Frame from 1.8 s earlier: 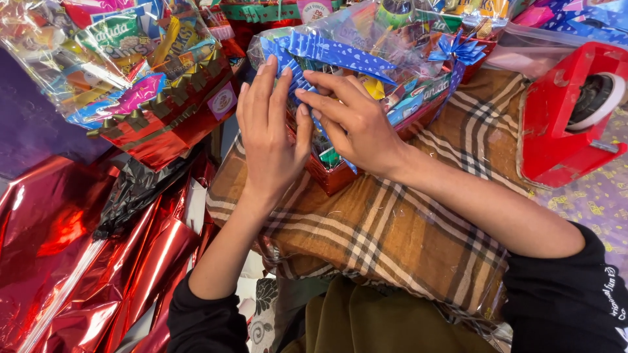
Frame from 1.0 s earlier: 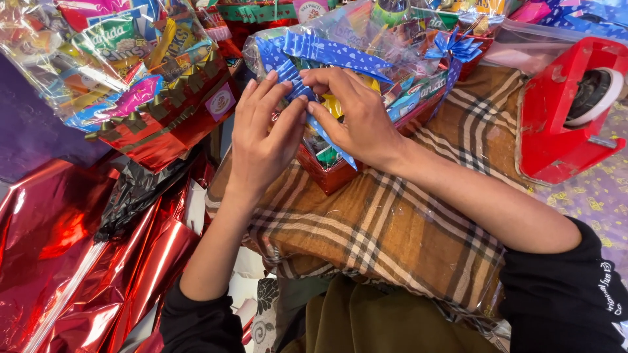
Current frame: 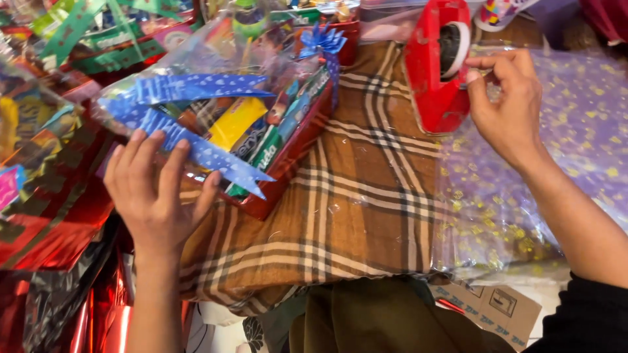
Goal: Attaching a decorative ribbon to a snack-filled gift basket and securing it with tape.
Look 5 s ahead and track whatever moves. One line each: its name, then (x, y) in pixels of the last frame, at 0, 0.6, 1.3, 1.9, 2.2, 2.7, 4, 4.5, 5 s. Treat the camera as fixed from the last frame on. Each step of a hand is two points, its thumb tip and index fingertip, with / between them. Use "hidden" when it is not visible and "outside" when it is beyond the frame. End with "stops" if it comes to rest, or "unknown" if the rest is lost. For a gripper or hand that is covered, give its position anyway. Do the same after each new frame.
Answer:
blue heart-patterned pleated ribbon: (188, 145) (186, 150) (188, 149) (188, 146) (187, 145) (179, 151) (162, 154) stops
piece of clear tape: hidden hidden hidden (466, 97) (467, 95) (388, 124) (141, 138) (142, 135) (147, 141)
left hand: (215, 165)/(184, 143) (224, 174)/(180, 147) (222, 171)/(182, 144) (221, 170)/(181, 143) (221, 168)/(182, 141) (217, 177)/(172, 148) (213, 180)/(161, 150) (210, 181)/(152, 148) (210, 182)/(152, 148)
right hand: (475, 77)/(469, 64) (471, 80)/(471, 87) (480, 81)/(474, 85) (466, 100)/(466, 110) (468, 100)/(467, 108) (395, 129)/(387, 122) (160, 135)/(124, 122) (156, 137)/(131, 115) (156, 136)/(157, 131)

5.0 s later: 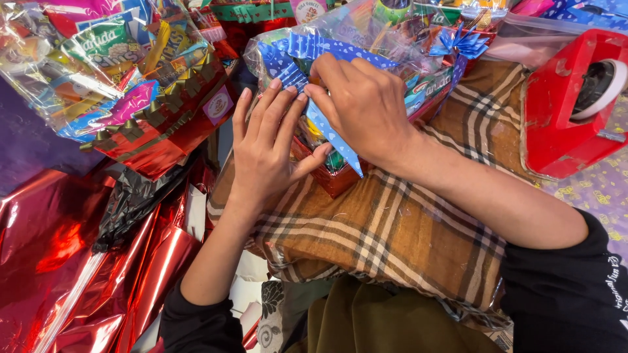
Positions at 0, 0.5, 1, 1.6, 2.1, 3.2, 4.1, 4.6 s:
blue heart-patterned pleated ribbon: (307, 98) (309, 98) (310, 98) (311, 100) (311, 100) (311, 102) (317, 101) (320, 99)
left hand: (329, 140)/(301, 92) (328, 139)/(302, 92) (330, 140)/(302, 94) (322, 133)/(304, 90) (314, 133)/(304, 96) (328, 136)/(304, 93) (340, 139)/(307, 94) (339, 132)/(311, 92)
right hand: (313, 82)/(323, 77) (324, 83)/(321, 76) (331, 122)/(316, 86) (335, 123)/(321, 88) (329, 116)/(317, 82) (357, 128)/(347, 99) outside (627, 128)/(621, 132)

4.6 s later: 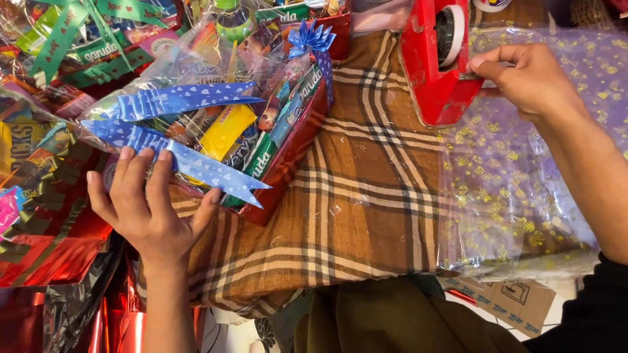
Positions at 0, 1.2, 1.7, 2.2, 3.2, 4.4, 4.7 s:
blue heart-patterned pleated ribbon: (180, 157) (180, 157) (176, 156) (163, 165) (147, 170) (154, 173) (157, 167)
piece of clear tape: hidden (468, 84) (458, 106) (317, 119) (87, 142) (108, 150) hidden
left hand: (217, 179)/(166, 154) (219, 179)/(166, 153) (218, 180)/(168, 153) (203, 186)/(148, 164) (195, 186)/(141, 163) stops
right hand: (476, 63)/(473, 68) (469, 91)/(470, 97) (469, 104)/(472, 105) (357, 133)/(315, 115) (109, 143)/(58, 129) (150, 137)/(107, 138) (174, 164)/(128, 142)

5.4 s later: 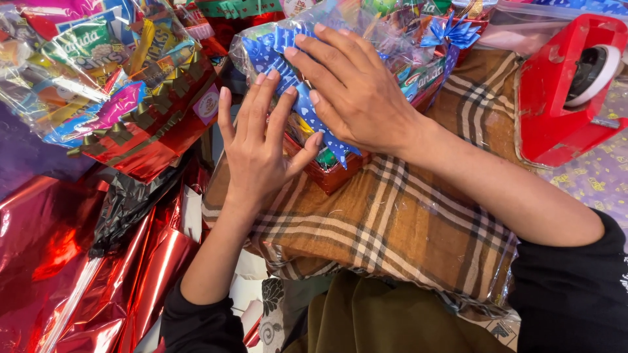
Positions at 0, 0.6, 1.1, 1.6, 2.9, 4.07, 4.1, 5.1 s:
blue heart-patterned pleated ribbon: (299, 96) (297, 95) (294, 98) (277, 99) (276, 99) (295, 95) (295, 95) (300, 105)
piece of clear tape: hidden hidden hidden hidden (594, 133) (381, 85) (374, 82) (251, 77)
left hand: (318, 127)/(290, 87) (316, 125)/(289, 87) (318, 125)/(290, 86) (314, 123)/(294, 83) (316, 122)/(296, 84) (309, 124)/(294, 100) (309, 125)/(294, 100) (305, 126)/(273, 110)
right hand: (315, 91)/(290, 51) (312, 95)/(290, 63) (450, 136)/(446, 125) (620, 117)/(624, 117) (596, 136)/(597, 152) (399, 110)/(383, 80) (387, 106)/(375, 73) (301, 98)/(256, 68)

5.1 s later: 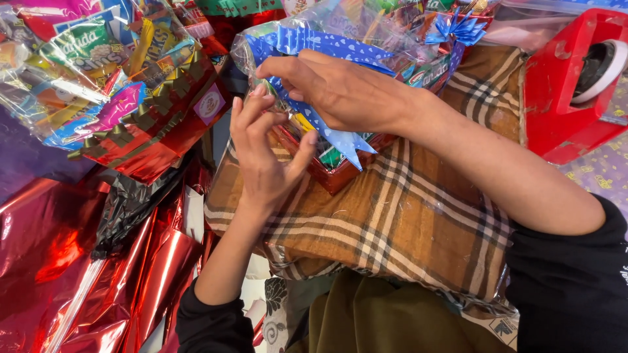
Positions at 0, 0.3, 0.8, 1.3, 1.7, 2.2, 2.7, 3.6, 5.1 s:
blue heart-patterned pleated ribbon: (305, 106) (304, 109) (303, 107) (301, 104) (300, 104) (296, 96) stops
piece of clear tape: (260, 80) (261, 87) (266, 88) (272, 92) (275, 94) hidden hidden hidden hidden
left hand: (313, 129)/(281, 113) (276, 101)/(260, 95) (267, 100)/(260, 103) (270, 101)/(264, 106) (268, 104)/(234, 86) (256, 104)/(248, 88) (381, 150)/(387, 134) (547, 169)/(582, 143) (569, 130)/(606, 99)
right hand: (309, 101)/(266, 72) (294, 96)/(258, 78) (281, 93)/(263, 55) (287, 90)/(285, 57) (291, 89)/(287, 58) (320, 93)/(312, 84) (477, 120)/(473, 114) outside/(621, 115) (601, 140)/(600, 150)

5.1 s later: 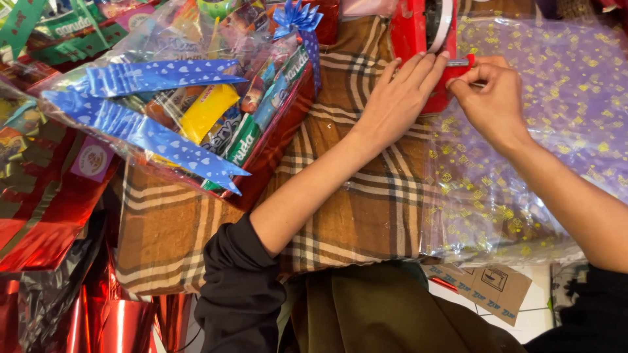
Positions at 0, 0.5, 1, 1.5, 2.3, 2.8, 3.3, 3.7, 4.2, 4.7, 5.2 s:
blue heart-patterned pleated ribbon: (147, 135) (147, 135) (147, 135) (147, 135) (135, 163) (126, 168) (107, 176) (97, 165) (97, 165) (93, 164) (91, 164)
piece of clear tape: (452, 82) (377, 102) (230, 127) (37, 152) (19, 166) (27, 163) (35, 162) hidden hidden hidden hidden
left hand: (426, 87)/(441, 51) (372, 109)/(372, 89) (217, 139)/(206, 138) (19, 165)/(15, 169) (14, 172)/(16, 173) (6, 172)/outside (38, 168)/(40, 164) (14, 154)/(0, 140) (19, 136)/(25, 136) (39, 153)/(4, 149) (64, 161)/(74, 176)
right hand: (456, 87)/(457, 96) (389, 113)/(389, 104) (253, 127)/(242, 114) (68, 143)/(59, 143) (38, 151)/outside (39, 151)/(14, 143) (42, 154)/(30, 149) (115, 126)/(106, 126) (163, 118)/(162, 114) (156, 187)/(113, 161) (134, 187)/(84, 161)

